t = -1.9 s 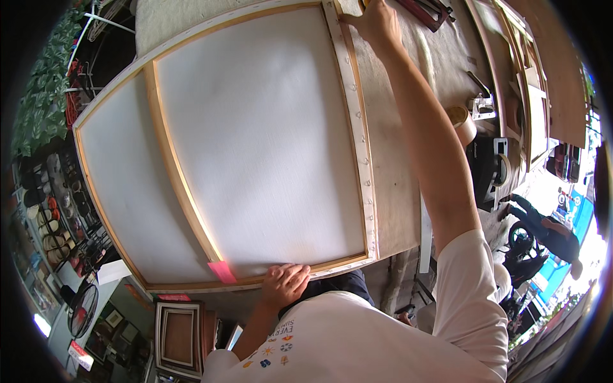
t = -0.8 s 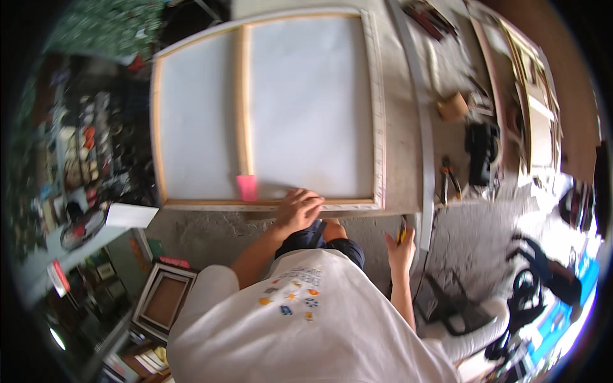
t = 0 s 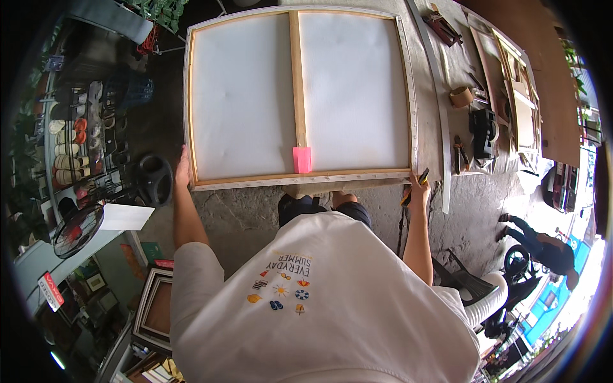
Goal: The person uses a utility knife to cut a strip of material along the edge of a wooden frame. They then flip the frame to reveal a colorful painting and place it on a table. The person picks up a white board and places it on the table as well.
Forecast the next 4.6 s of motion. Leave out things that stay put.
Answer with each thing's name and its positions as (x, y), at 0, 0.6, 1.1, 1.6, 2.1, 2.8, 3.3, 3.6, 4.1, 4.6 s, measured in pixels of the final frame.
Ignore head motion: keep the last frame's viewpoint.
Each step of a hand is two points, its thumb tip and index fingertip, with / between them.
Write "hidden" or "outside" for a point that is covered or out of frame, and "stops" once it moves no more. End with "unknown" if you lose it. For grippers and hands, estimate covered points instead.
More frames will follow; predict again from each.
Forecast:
floral canvas painting on wooden stretcher frame: (299, 94) (287, 102) (311, 87) (332, 88) (323, 77) (321, 62) (320, 59) (319, 59) stops
yellow and black utility knife: (420, 181) (440, 111) (429, 97) (413, 123) (406, 104) (405, 19) (397, 10) stops
pink paper slip: (303, 160) (335, 157) (377, 87) (394, 85) (382, 67) (389, 66) stops
left hand: (183, 145)/(192, 146) (224, 214)/(230, 210) (324, 194)/(323, 194) (355, 190)/(352, 195) (374, 183)/(373, 197) (382, 80)/(378, 63) (381, 78)/(378, 67) stops
right hand: (411, 172)/(413, 178) (432, 102)/(433, 104) (422, 92)/(421, 96) (404, 122)/(406, 123) (398, 105)/(403, 101) (402, 6)/(402, 12) (392, 1)/(391, 3) (392, 1)/(391, 2) (389, 8)/(396, 11) (392, 1)/(392, 3)

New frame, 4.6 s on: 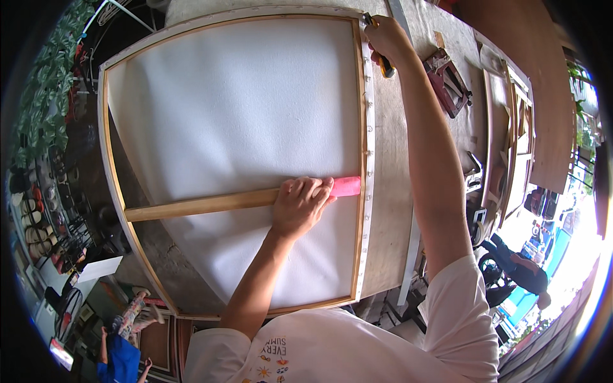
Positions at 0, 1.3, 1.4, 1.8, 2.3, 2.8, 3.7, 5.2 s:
floral canvas painting on wooden stretcher frame: (234, 180) (236, 180) (237, 180) (238, 181) (240, 183) (239, 185) (241, 186) (245, 192)
yellow and black utility knife: (377, 48) (375, 79) (376, 83) (375, 100) (375, 124) (378, 142) (377, 184) (372, 240)
left hand: (333, 196)/(329, 181) (331, 193)/(328, 179) (332, 194)/(328, 179) (333, 192)/(328, 178) (333, 190)/(328, 176) (333, 189)/(328, 174) (332, 185)/(325, 174) (331, 179)/(325, 167)
right hand: (369, 30)/(367, 32) (373, 62)/(369, 65) (373, 66)/(368, 69) (373, 82)/(369, 86) (375, 105)/(369, 106) (377, 127)/(369, 127) (377, 172)/(370, 168) (369, 234)/(369, 221)

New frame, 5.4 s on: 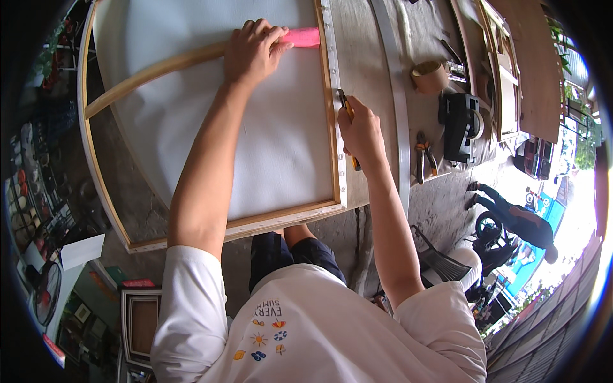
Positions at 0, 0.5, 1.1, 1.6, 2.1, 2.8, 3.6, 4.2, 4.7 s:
floral canvas painting on wooden stretcher frame: (201, 65) (204, 65) (205, 66) (206, 72) (205, 77) (207, 79) (208, 80) (218, 67) (211, 59)
yellow and black utility knife: (349, 123) (349, 146) (350, 159) (351, 180) (352, 193) (352, 210) (351, 223) (360, 211) (356, 196)
right hand: (344, 111)/(343, 104) (344, 139)/(343, 131) (346, 153)/(346, 144) (348, 173)/(348, 163) (349, 187)/(349, 174) (349, 206)/(350, 191) (349, 219)/(350, 203) (350, 204)/(353, 196) (346, 199)/(351, 189)

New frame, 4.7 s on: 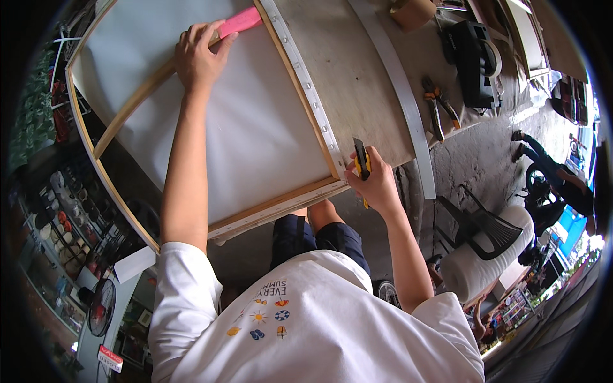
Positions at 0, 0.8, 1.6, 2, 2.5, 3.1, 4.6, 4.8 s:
yellow and black utility knife: (362, 168) (366, 169) (354, 103) outside outside outside (426, 68) (426, 68)
left hand: (236, 31)/(222, 22) (235, 33)/(223, 23) (236, 33)/(225, 22) (238, 38)/(227, 26) (245, 43)/(233, 26) (245, 45)/(233, 27) (234, 21)/(229, 21) (227, 25)/(224, 26)
right hand: (350, 173)/(356, 160) (349, 172)/(358, 161) (333, 112)/(355, 97) (283, 1)/outside outside outside (377, 73)/(382, 58) (307, 34)/(305, 22)

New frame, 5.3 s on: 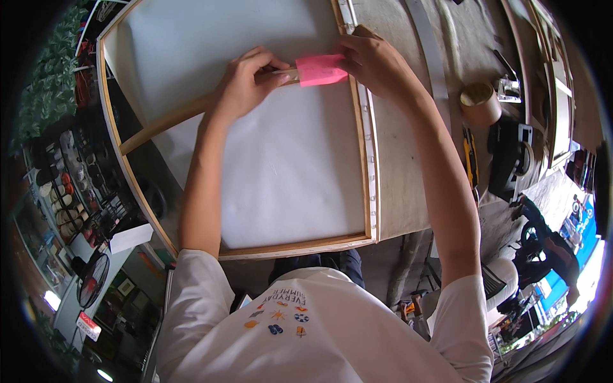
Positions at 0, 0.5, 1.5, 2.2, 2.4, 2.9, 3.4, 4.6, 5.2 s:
floral canvas painting on wooden stretcher frame: (228, 99) (226, 97) (225, 98) (224, 100) (238, 84) (251, 78) (238, 84) (227, 96) (220, 98)
pink paper slip: (322, 70) (321, 72) (322, 73) (319, 73) (294, 69) (478, 70) (511, 126) (535, 155) (535, 155)
left hand: (285, 73)/(281, 65) (287, 81)/(285, 74) (287, 80)/(287, 71) (294, 82)/(295, 67) (289, 75)/(289, 70) (261, 79)/(269, 61) (260, 80)/(255, 62) (215, 228)/(223, 219) (204, 229)/(203, 220)
right hand: (342, 59)/(339, 48) (351, 69)/(352, 64) (353, 67)/(354, 60) (334, 72)/(337, 64) (317, 74)/(317, 70) (487, 102)/(489, 94) (513, 129)/(513, 135) (321, 250)/(322, 234) (309, 236)/(304, 223)

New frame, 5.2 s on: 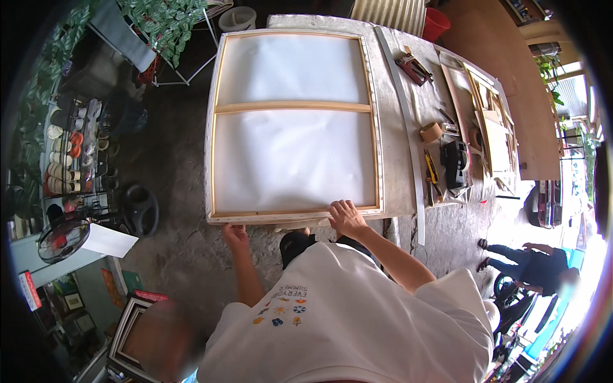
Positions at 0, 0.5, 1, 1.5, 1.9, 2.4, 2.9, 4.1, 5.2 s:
floral canvas painting on wooden stretcher frame: (293, 115) (299, 103) outside (362, 76) (377, 137) (358, 140) (339, 166) (354, 208) (360, 211)
left hand: (226, 221)/(226, 214) (205, 222)/(199, 209) (142, 107)/(116, 103) (197, 176)/(200, 168) (206, 207)/(216, 191) (212, 188)/(224, 183) (219, 189)/(224, 184) (235, 286)/(241, 279) (221, 190)/(226, 189)
right hand: (330, 221)/(329, 207) (350, 211)/(345, 196) unknown

